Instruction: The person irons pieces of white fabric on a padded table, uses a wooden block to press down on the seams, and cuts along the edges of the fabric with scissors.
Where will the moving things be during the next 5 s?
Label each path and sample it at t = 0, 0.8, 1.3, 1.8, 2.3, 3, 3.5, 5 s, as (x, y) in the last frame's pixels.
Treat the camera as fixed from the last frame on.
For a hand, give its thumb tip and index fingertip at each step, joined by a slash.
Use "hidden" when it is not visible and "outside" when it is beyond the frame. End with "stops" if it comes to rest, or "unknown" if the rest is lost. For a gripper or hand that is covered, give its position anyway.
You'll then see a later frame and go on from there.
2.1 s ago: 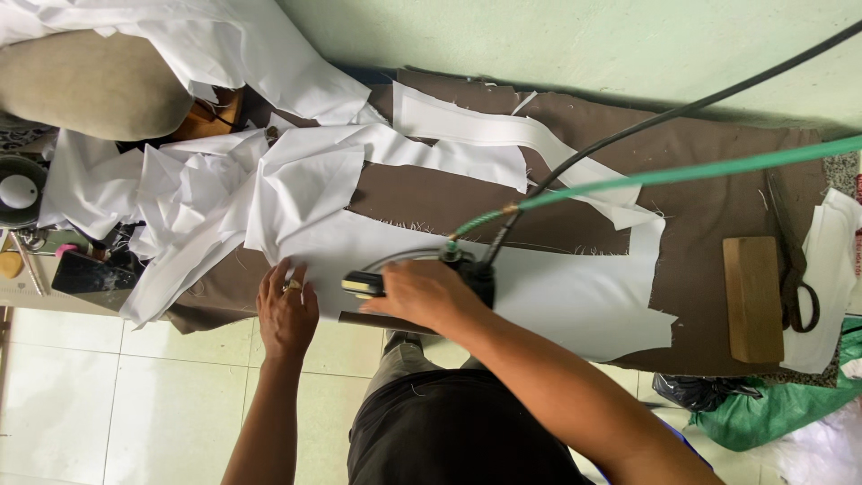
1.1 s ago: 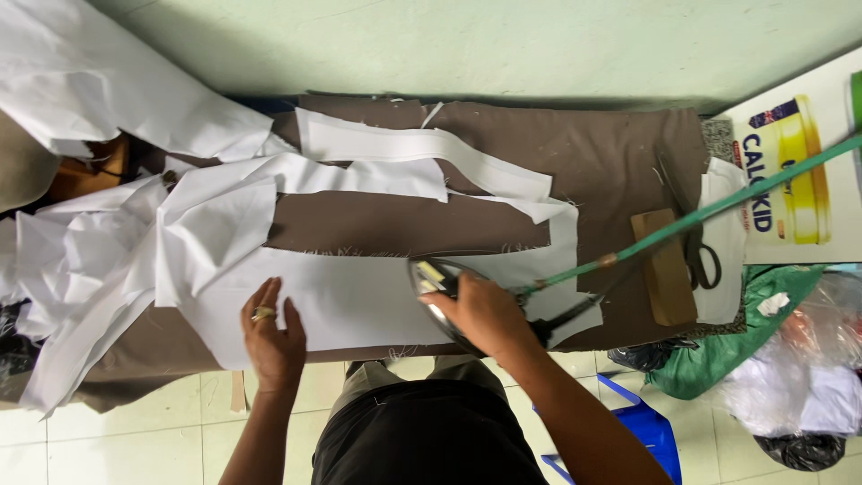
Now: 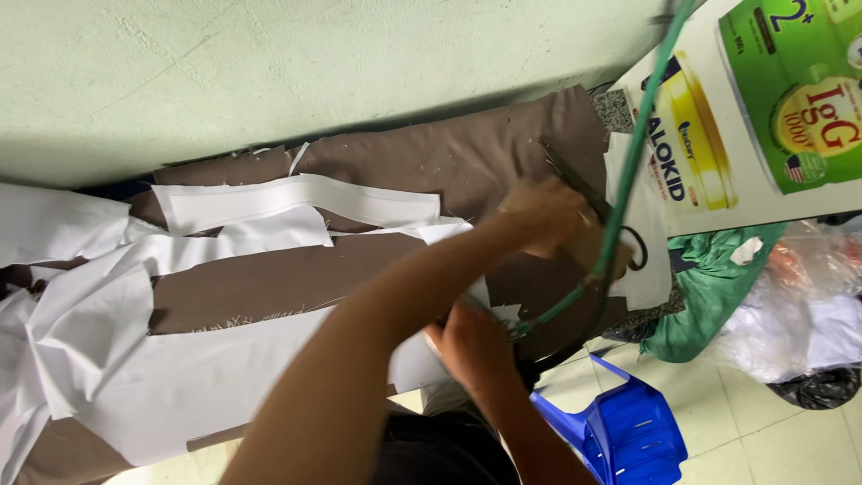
steam iron with green hose: (482, 344) (439, 330) (269, 364) (188, 423) (370, 347) (466, 308) (461, 314) (534, 161)
wooden pressing block: (590, 242) (317, 330) (105, 394) (101, 393) (125, 393) (388, 382) (188, 363) (454, 262)
left hand: (553, 248)/(574, 217) (314, 357)/(304, 324) (127, 412)/(74, 401) (107, 417)/(73, 398) (142, 419)/(95, 395) (381, 407)/(399, 377) (202, 388)/(165, 365) (465, 294)/(468, 256)
right hand: (433, 326)/(456, 334) (413, 335)/(451, 324) (203, 400)/(254, 367) outside/(176, 436) (331, 334)/(382, 327) (444, 268)/(477, 283) (439, 276)/(472, 296) (530, 183)/(549, 181)

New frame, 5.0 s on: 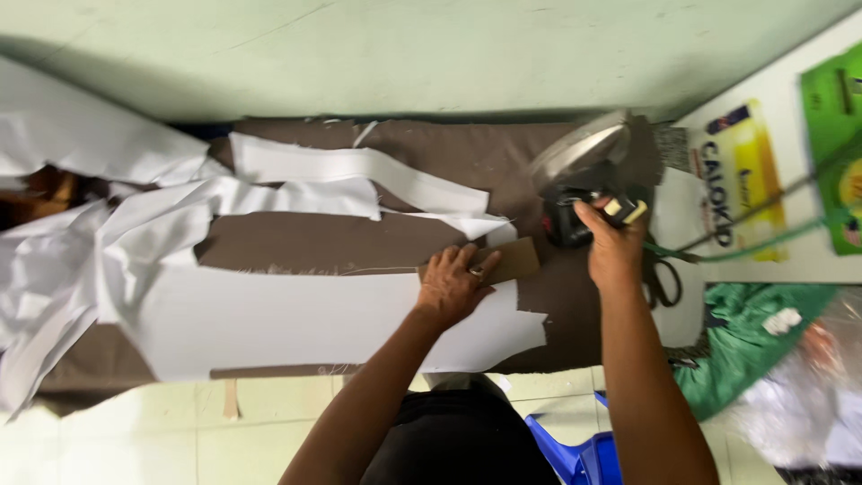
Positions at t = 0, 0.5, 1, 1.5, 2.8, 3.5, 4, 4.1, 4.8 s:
wooden pressing block: (485, 264) (317, 311) (150, 318) (118, 323) stops
white interfaced collar strip: (364, 163) (364, 163) (364, 163) (370, 163) (357, 336) (366, 342) (368, 344) (365, 342) (355, 341)
left hand: (490, 297)/(500, 261) (315, 335)/(299, 306) (156, 340)/(123, 314) (219, 350)/(210, 335) (239, 350)/(230, 357) (240, 354)/(231, 359) (239, 355)/(230, 360) (238, 356)/(228, 359) (309, 363)/(301, 358)
right hand: (576, 202)/(595, 203) (571, 221)/(591, 214) (478, 250)/(483, 248) (479, 194)/(487, 188) (482, 318)/(491, 305) (489, 329)/(505, 313) (493, 331)/(509, 313) (494, 331)/(511, 312) (634, 306)/(655, 285)

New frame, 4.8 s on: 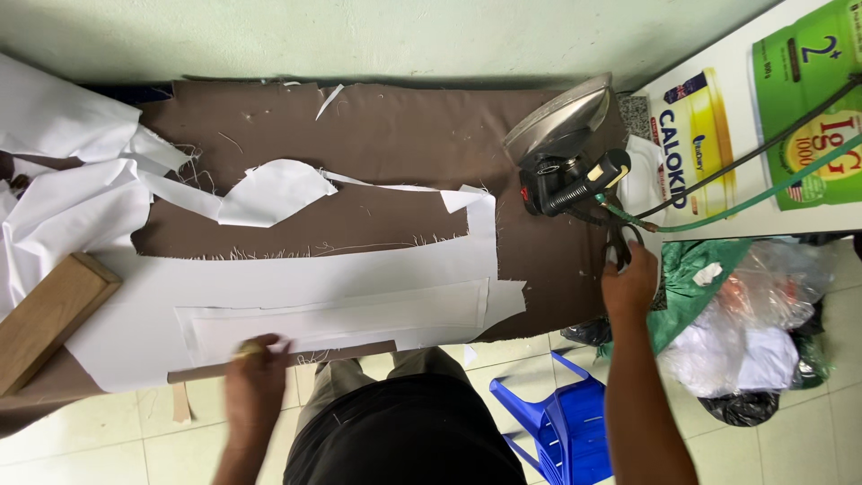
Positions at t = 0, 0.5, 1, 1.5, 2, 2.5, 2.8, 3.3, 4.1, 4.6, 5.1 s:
large black tailor's scissors: (617, 236) (630, 268) (519, 419) (490, 402) (488, 384) (483, 358) (526, 365) (549, 355) (517, 367) (483, 379) (447, 390)
thin white fabric offcut: hidden hidden hidden hidden hidden hidden hidden hidden (426, 372) (424, 383) (414, 385)
left hand: (291, 345)/(280, 341) (450, 352)/(447, 345) (465, 338)/(464, 335) (471, 339)/(465, 337) (466, 342)/(466, 340) (471, 346)/(463, 346) (464, 378)/(464, 372) (471, 343)/(478, 350) (467, 339)/(471, 350) (471, 342)/(471, 355) (473, 351)/(470, 354)
right hand: (609, 262)/(627, 241) (605, 287)/(621, 278) (529, 464)/(498, 458) (475, 425)/(462, 428) (473, 403)/(466, 413) (482, 379)/(477, 394) (574, 390)/(549, 393) (595, 350)/(577, 341) (564, 360)/(563, 346) (523, 358)/(533, 342) (484, 353)/(498, 347)

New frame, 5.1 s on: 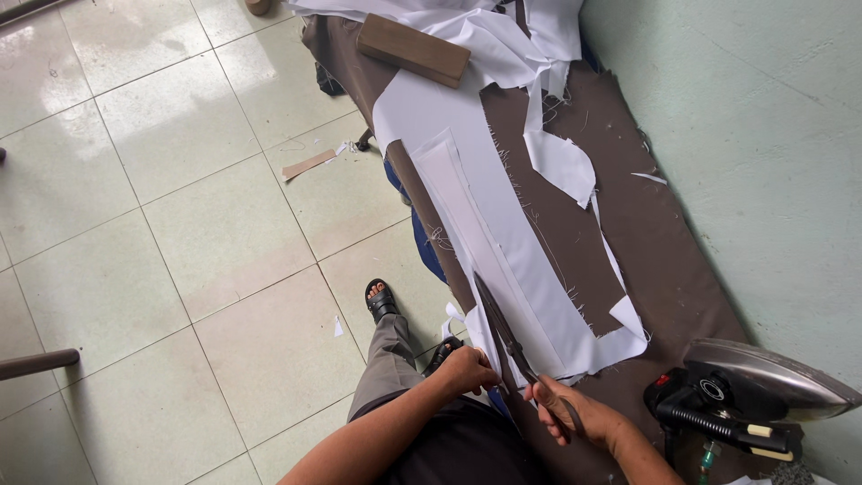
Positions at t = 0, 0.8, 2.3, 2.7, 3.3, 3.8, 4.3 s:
large black tailor's scissors: (512, 346) (486, 284) (493, 289) (609, 463) (613, 431) (601, 408) (581, 379)
thin white fabric offcut: (471, 326) (464, 327) (407, 314) (358, 268) stops
left hand: (498, 381)/(492, 380) (482, 383)/(474, 375) (385, 330)/(380, 338) (501, 344)/(484, 296) (536, 386)/(507, 313) stops
right hand: (530, 381)/(525, 399) (504, 306)/(495, 333) (508, 339)/(509, 345) outside outside/(626, 474) (610, 458)/(618, 453) (588, 421)/(600, 434)

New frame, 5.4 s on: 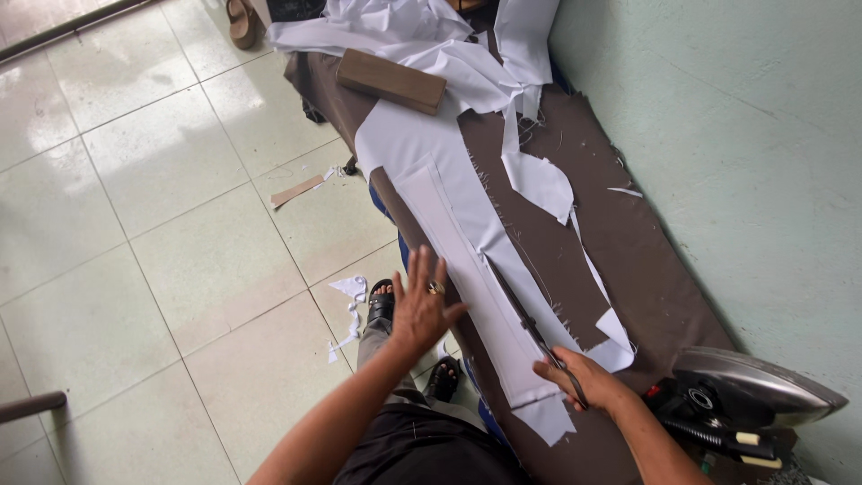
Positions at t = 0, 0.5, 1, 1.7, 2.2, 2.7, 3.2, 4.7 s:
large black tailor's scissors: (529, 323) (509, 278) (483, 237) (460, 197) (450, 163) (365, 231) (331, 196) (371, 165)
left hand: (470, 306)/(444, 257) (443, 237)/(416, 173) (443, 239)/(416, 172) (440, 236)/(414, 174) (414, 165)/(414, 160) (390, 137)/(397, 142) (387, 166)/(389, 166) (389, 165)/(415, 149)
right hand: (533, 359)/(546, 358) (512, 327)/(530, 338) (484, 287)/(500, 299) (456, 235)/(476, 259) (440, 215)/(474, 229) (332, 293)/(331, 290) (310, 243)/(298, 246) (340, 208)/(342, 220)

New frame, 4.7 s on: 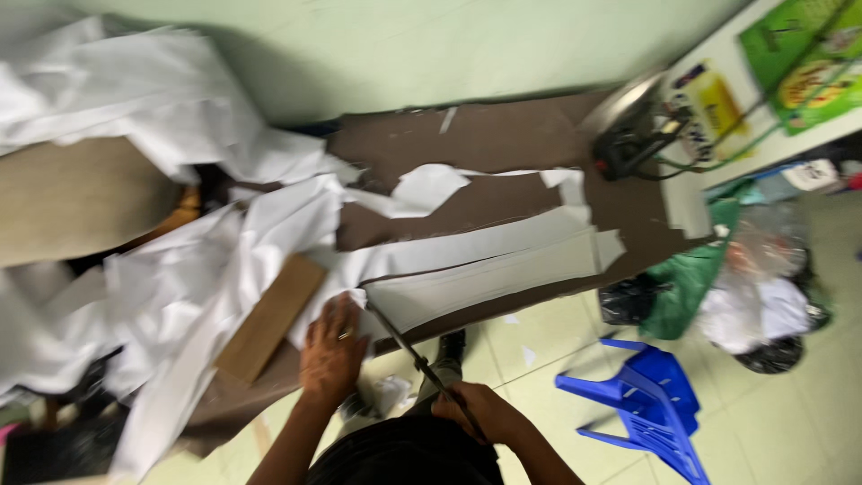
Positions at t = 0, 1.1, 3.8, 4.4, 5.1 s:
large black tailor's scissors: (420, 364) (620, 193) stops
large white fabric piece: (451, 249) (504, 215) (398, 193) stops
second white collar strip: (168, 397) (168, 397) (71, 352) (524, 228) (541, 242)
left hand: (369, 340)/(357, 307) (409, 227)/(404, 237) outside (547, 205)/(551, 180) (545, 241)/(543, 232)
right hand: (437, 404)/(443, 403) (616, 235)/(615, 221) (547, 251)/(556, 216) (545, 236)/(537, 205) (576, 216)/(568, 208)

